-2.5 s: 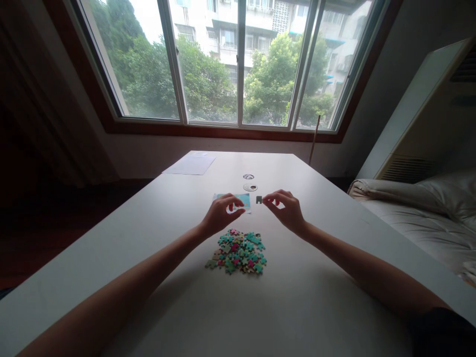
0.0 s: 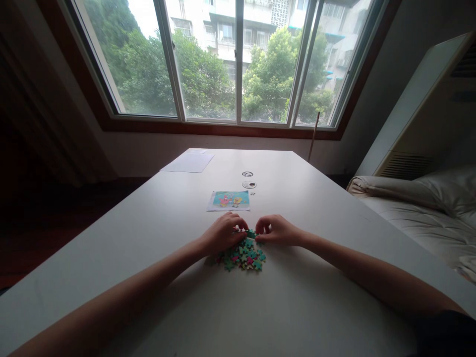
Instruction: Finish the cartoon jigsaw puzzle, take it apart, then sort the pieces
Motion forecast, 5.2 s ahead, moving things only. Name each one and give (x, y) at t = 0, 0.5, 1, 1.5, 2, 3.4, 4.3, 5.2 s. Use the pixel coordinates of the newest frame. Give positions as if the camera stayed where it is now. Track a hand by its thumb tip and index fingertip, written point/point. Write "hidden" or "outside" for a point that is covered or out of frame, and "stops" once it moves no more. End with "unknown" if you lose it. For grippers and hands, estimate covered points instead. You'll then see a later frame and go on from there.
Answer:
long teal jigsaw edge piece: (251, 235) (250, 231) (250, 236) (250, 232) (249, 223) (249, 228) (251, 215) (255, 214)
left hand: (245, 234)/(248, 232) (245, 230)/(245, 230) (248, 234)/(250, 234) (249, 230)/(250, 230) (246, 221)/(246, 221) (249, 228)/(249, 232) (249, 219)/(247, 224) (248, 221)/(247, 222)
right hand: (258, 240)/(258, 236) (256, 236)/(254, 231) (259, 238)/(255, 234) (256, 233)/(254, 230) (256, 225)/(255, 223) (256, 227)/(252, 224) (260, 215)/(259, 214) (264, 215)/(262, 215)

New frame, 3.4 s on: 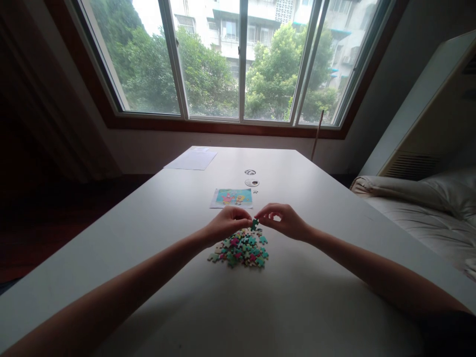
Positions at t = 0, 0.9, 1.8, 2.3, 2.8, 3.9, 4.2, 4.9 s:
long teal jigsaw edge piece: (254, 223) (256, 210) (260, 209) (263, 202) (263, 190) stops
teal jigsaw piece: hidden hidden hidden hidden hidden hidden (249, 223) (259, 216)
left hand: (253, 223)/(254, 227) (254, 215)/(252, 219) (252, 216)/(251, 218) (245, 229)/(248, 230) (244, 231)/(248, 231) (245, 232)/(250, 233) (247, 221)/(249, 226) (254, 220)/(253, 221)
right hand: (260, 223)/(256, 220) (265, 211)/(263, 209) (268, 211)/(266, 210) (272, 203)/(270, 203) (266, 190)/(266, 190) (269, 219)/(266, 219) (265, 225)/(261, 225) (263, 219)/(262, 223)

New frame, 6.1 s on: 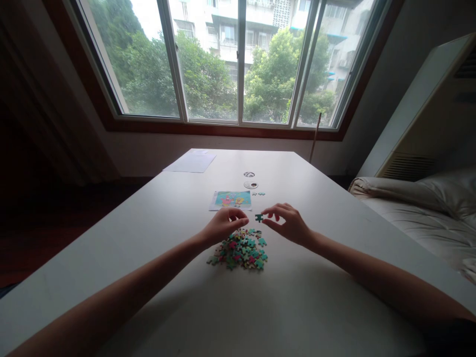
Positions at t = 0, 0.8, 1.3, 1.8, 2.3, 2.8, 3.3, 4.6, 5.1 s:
teal jigsaw piece: (259, 217) (268, 199) (267, 193) stops
teal jigsaw piece: hidden hidden hidden hidden (258, 238) (255, 236) (256, 231) (267, 198) (266, 199)
left hand: (249, 221)/(248, 224) (246, 223)/(245, 227) (243, 222)/(242, 226) (243, 222)/(242, 226) (244, 227)/(244, 230) (251, 236)/(252, 239) (253, 232)/(252, 235) (250, 225)/(250, 227) (249, 224)/(249, 227)
right hand: (265, 222)/(263, 215) (274, 202)/(272, 197) (268, 194)/(269, 193) (270, 195)/(269, 192) (263, 241)/(260, 238) (260, 241)/(260, 237) (257, 233)/(259, 230) (273, 205)/(272, 196) (273, 206)/(271, 198)

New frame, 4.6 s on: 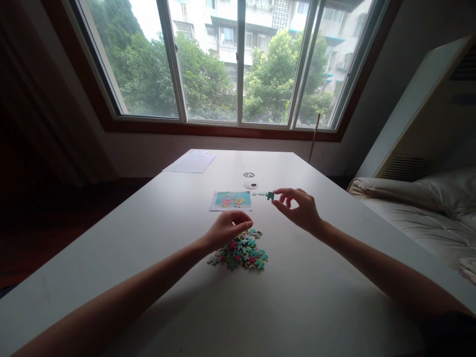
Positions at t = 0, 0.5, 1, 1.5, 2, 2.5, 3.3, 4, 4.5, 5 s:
teal jigsaw piece: hidden hidden hidden (252, 230) (254, 231) (252, 222) (252, 213) (262, 195) (282, 194) (280, 196)
left hand: (253, 224)/(252, 226) (252, 223)/(251, 225) (249, 224)/(250, 227) (243, 224)/(244, 228) (246, 230)/(250, 232) (250, 224)/(250, 228) (246, 214)/(246, 221) (236, 218)/(234, 224) stops
right hand: (275, 203)/(275, 195) (275, 205)/(274, 197) (278, 194)/(279, 193) (276, 196)/(274, 193) (256, 235)/(252, 230) (255, 223)/(254, 221) (258, 215)/(258, 216) (271, 196)/(268, 196) (285, 194)/(285, 195) (282, 194)/(281, 194)

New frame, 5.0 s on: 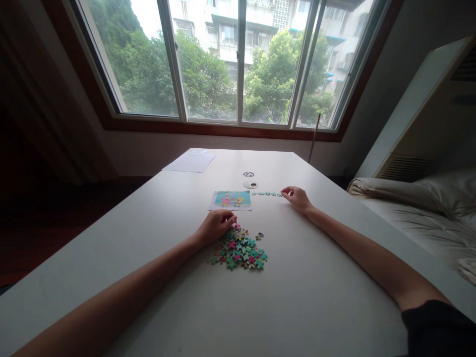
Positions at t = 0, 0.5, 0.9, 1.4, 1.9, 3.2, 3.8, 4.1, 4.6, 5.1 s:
dark patterned jigsaw piece: (260, 236) (260, 234) (257, 230) (256, 223) (255, 219) (256, 218) (255, 222) (254, 225) (262, 209) (271, 192)
left hand: (236, 217)/(233, 226) (238, 218)/(236, 226) (255, 230)/(253, 233) (255, 227)/(254, 231) (256, 222)/(255, 226) (256, 226)/(255, 229) (251, 219)/(250, 223) (252, 221)/(251, 225) (246, 218)/(244, 223) (241, 218)/(240, 223)
right hand: (282, 194)/(281, 193) (265, 237)/(259, 233) (260, 231)/(258, 230) (259, 224)/(256, 217) (259, 225)/(257, 216) (260, 225)/(259, 216) (263, 224)/(258, 222) (260, 231)/(255, 219) (268, 215)/(264, 206) (277, 198)/(274, 191)

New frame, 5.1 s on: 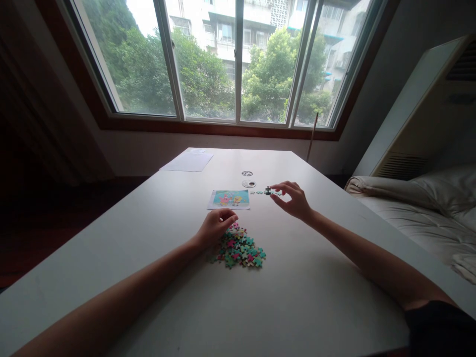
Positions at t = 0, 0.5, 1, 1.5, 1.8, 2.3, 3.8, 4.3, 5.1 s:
dark patterned jigsaw piece: (268, 190) (288, 192) (287, 194) stops
green jigsaw piece: hidden hidden hidden hidden hidden (246, 239) (248, 219) (258, 196) (256, 215)
right hand: (274, 197)/(271, 189) (290, 194)/(289, 193) (289, 195)/(288, 194) (289, 195)/(288, 193) (288, 194)/(288, 192) (251, 241)/(249, 235) (254, 221)/(253, 221) (265, 199)/(264, 199) (260, 214)/(261, 216)

